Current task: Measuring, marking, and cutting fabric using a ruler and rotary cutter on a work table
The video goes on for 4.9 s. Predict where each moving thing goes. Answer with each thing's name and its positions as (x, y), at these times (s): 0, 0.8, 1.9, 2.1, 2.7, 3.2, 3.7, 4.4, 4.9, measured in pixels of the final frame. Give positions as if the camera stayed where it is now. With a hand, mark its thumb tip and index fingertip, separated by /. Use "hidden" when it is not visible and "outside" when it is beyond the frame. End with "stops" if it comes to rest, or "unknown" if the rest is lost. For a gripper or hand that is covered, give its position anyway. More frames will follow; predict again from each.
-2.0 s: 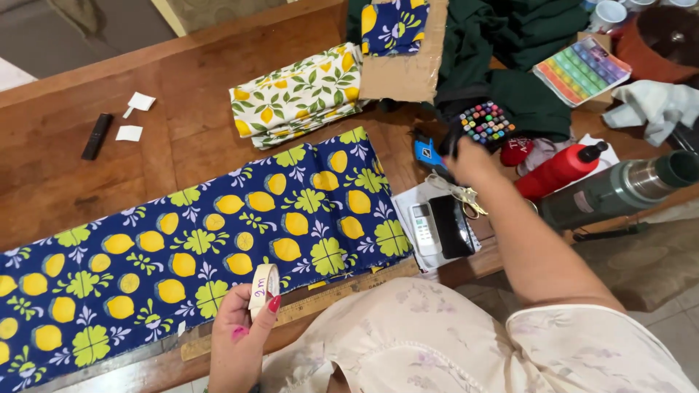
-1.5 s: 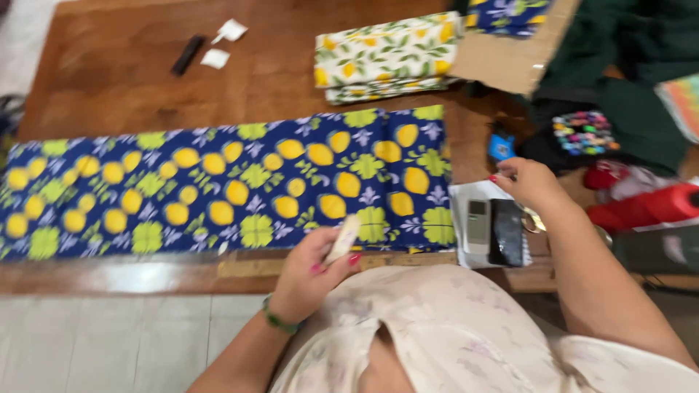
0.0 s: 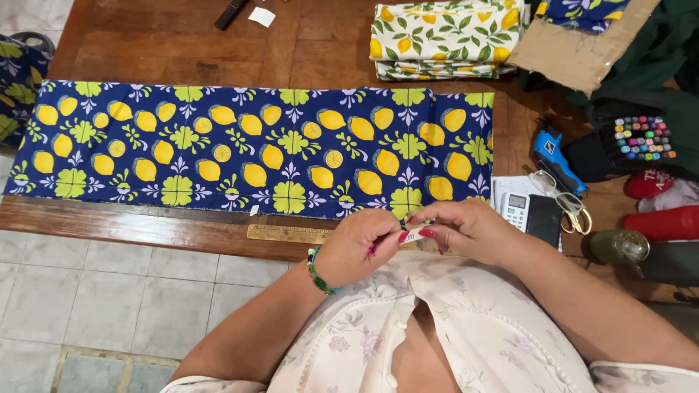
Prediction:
roll of masking tape: (415, 230) (495, 184) (523, 187) stops
masking tape label marked 2m: (413, 235) (348, 211) (229, 198) (257, 197) (300, 155) stops
left hand: (403, 234)/(391, 246) (327, 214)/(328, 228) (221, 212)/(227, 217) (251, 210)/(255, 212) (295, 160)/(301, 162) (292, 159)/(298, 163) (292, 162)/(299, 168) (304, 178)/(290, 159) (296, 200)/(284, 172)
right hand: (429, 232)/(412, 222) (495, 178)/(497, 151) (341, 223)/(323, 199) (333, 215)/(319, 195) (317, 151)/(308, 147) (308, 156)/(291, 146) (309, 155)/(293, 146) (307, 155)/(293, 146) (366, 196)/(353, 185)

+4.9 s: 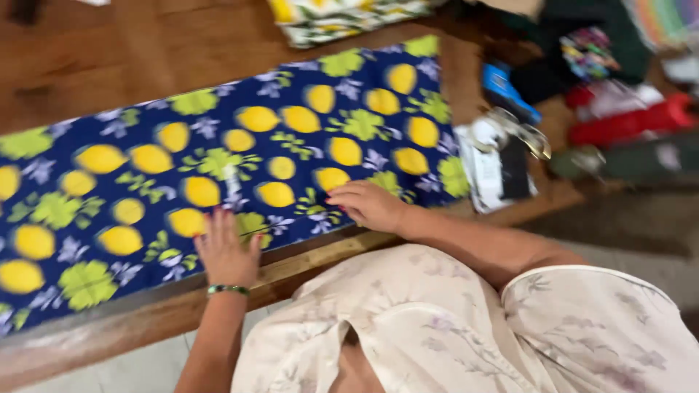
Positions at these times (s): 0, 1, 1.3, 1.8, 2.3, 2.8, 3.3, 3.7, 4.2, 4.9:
wooden ruler: (328, 258) (328, 258) (328, 258) (336, 245) (349, 260) (182, 181) (159, 178) (175, 179) (176, 181) (183, 180)
black marker with purple end: hidden hidden hidden hidden hidden hidden (432, 237) (421, 278) (411, 281) (403, 267)
left hand: (258, 237)/(230, 211) (293, 290)/(291, 268) (308, 282)/(306, 260) (310, 267)/(312, 250) (321, 289)/(323, 275) (229, 327)/(203, 327) (175, 225)/(160, 232) (185, 222)/(170, 228) (187, 222)/(172, 228) (195, 219)/(176, 224)
right hand: (344, 206)/(326, 200) (524, 223)/(523, 212) (539, 174)/(537, 164) (533, 123)/(530, 114) (495, 103)/(499, 89) (493, 86)/(492, 78) (426, 234)/(425, 226) (412, 276)/(412, 269) (384, 257)/(384, 261) (367, 234)/(378, 255)

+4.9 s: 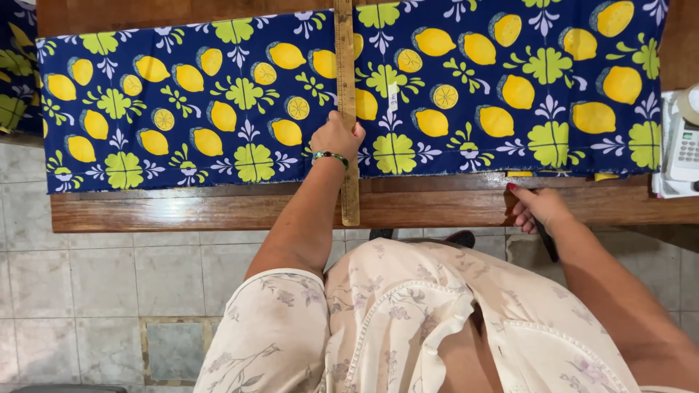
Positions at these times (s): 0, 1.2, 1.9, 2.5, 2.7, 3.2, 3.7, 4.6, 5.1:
black marker with purple end: (543, 231) (544, 231) (546, 230) (546, 231) (546, 232) (546, 232) (547, 231) (538, 241) (488, 278)
left hand: (360, 126)/(340, 128) (360, 126)/(341, 135) (360, 126)/(338, 135) (360, 122)/(339, 132) (359, 122)/(338, 132) (360, 122)/(338, 132) (362, 122)/(340, 132) (298, 210)/(290, 229) (260, 322)/(254, 335)
right hand: (510, 188)/(514, 213) (510, 188)/(515, 213) (510, 189)/(516, 214) (513, 187)/(516, 214) (511, 187)/(516, 214) (512, 188)/(516, 214) (513, 188)/(517, 214) (517, 185)/(517, 214) (477, 280)/(484, 284)

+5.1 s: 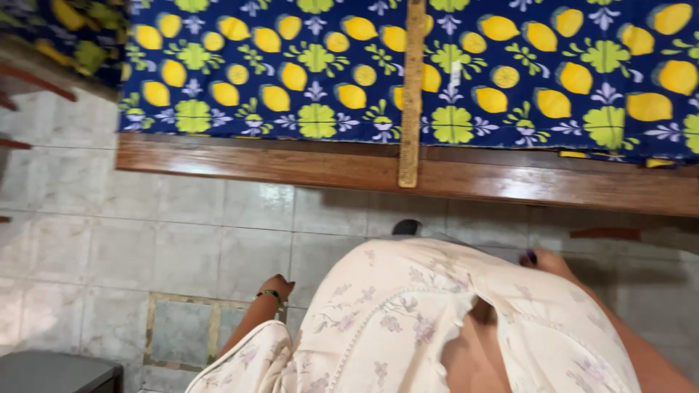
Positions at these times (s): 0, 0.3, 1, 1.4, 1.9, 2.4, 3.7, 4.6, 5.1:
black marker with purple end: (530, 259) (526, 311) (625, 243) (591, 198) (593, 196) (594, 201) (572, 178) (524, 169) (488, 162)
left hand: (295, 282)/(287, 295) (297, 294)/(291, 294) (274, 200)/(259, 182) (273, 151)/(254, 131) (263, 140)/(245, 124) (258, 145)/(240, 128) (405, 163)/(400, 129) (412, 185)/(420, 138) (412, 184)/(420, 138)
right hand: (518, 259)/(525, 266) (504, 293)/(511, 294) (635, 200)/(636, 207) (614, 135)/(615, 155) (617, 142)/(624, 154) (615, 149)/(621, 155) (531, 160)/(534, 134) (496, 170)/(482, 141) (467, 160)/(451, 135)

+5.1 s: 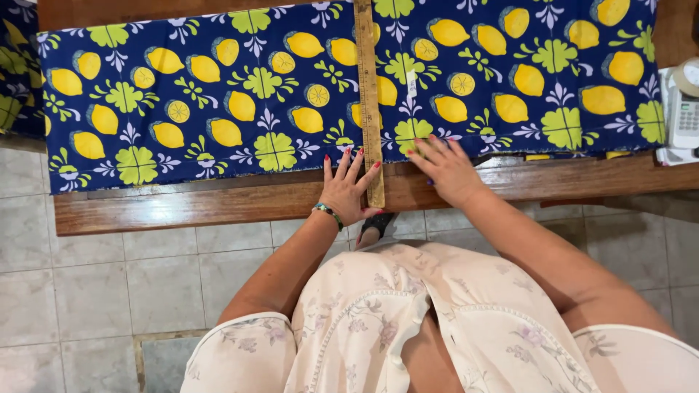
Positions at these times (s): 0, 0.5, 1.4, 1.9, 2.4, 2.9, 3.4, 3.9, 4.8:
black marker with purple end: (450, 178) (450, 175) (452, 177) (453, 176) (452, 175) (453, 174) (445, 187) (460, 224) (457, 200)
left hand: (378, 212)/(379, 164) (378, 213)/(378, 165) (378, 213)/(379, 165) (379, 213)/(378, 165) (378, 213)/(378, 165) (378, 213)/(378, 165) (382, 213)/(380, 164) (383, 214)/(380, 166) (429, 222)/(412, 223)
right hand: (429, 178)/(410, 155) (421, 185)/(399, 162) (422, 186)/(401, 162) (422, 185)/(400, 161) (423, 184)/(400, 160) (422, 183)/(401, 161) (427, 194)/(435, 184) (436, 212)/(435, 210) (453, 193)/(438, 195)

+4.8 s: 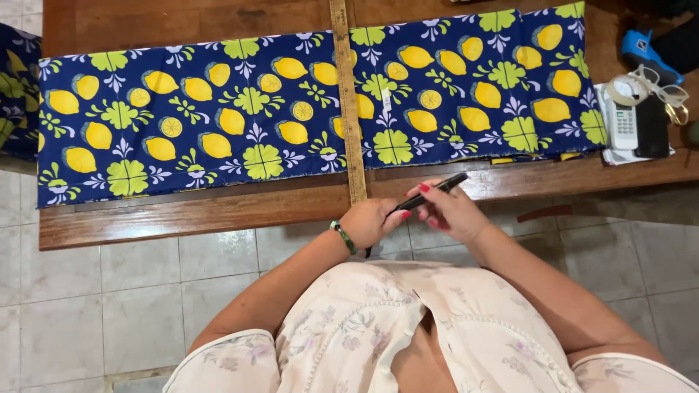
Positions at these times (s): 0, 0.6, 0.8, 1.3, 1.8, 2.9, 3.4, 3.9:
black marker with purple end: (429, 193) (427, 89) (384, 62) (360, 43) (369, 111) (459, 239) (464, 248) (501, 165)
left hand: (406, 214)/(391, 218) (353, 180)/(357, 169) (355, 195)/(347, 148) (356, 192)/(350, 149) (357, 191)/(351, 148) (414, 249)/(436, 199) (441, 254)/(453, 223) (518, 132)/(528, 139)
right hand: (425, 186)/(413, 190) (415, 89)/(411, 79) (378, 66)/(379, 53) (357, 46)/(354, 28) (363, 119)/(359, 102) (457, 246)/(451, 230) (473, 266)/(454, 247) (501, 173)/(488, 156)

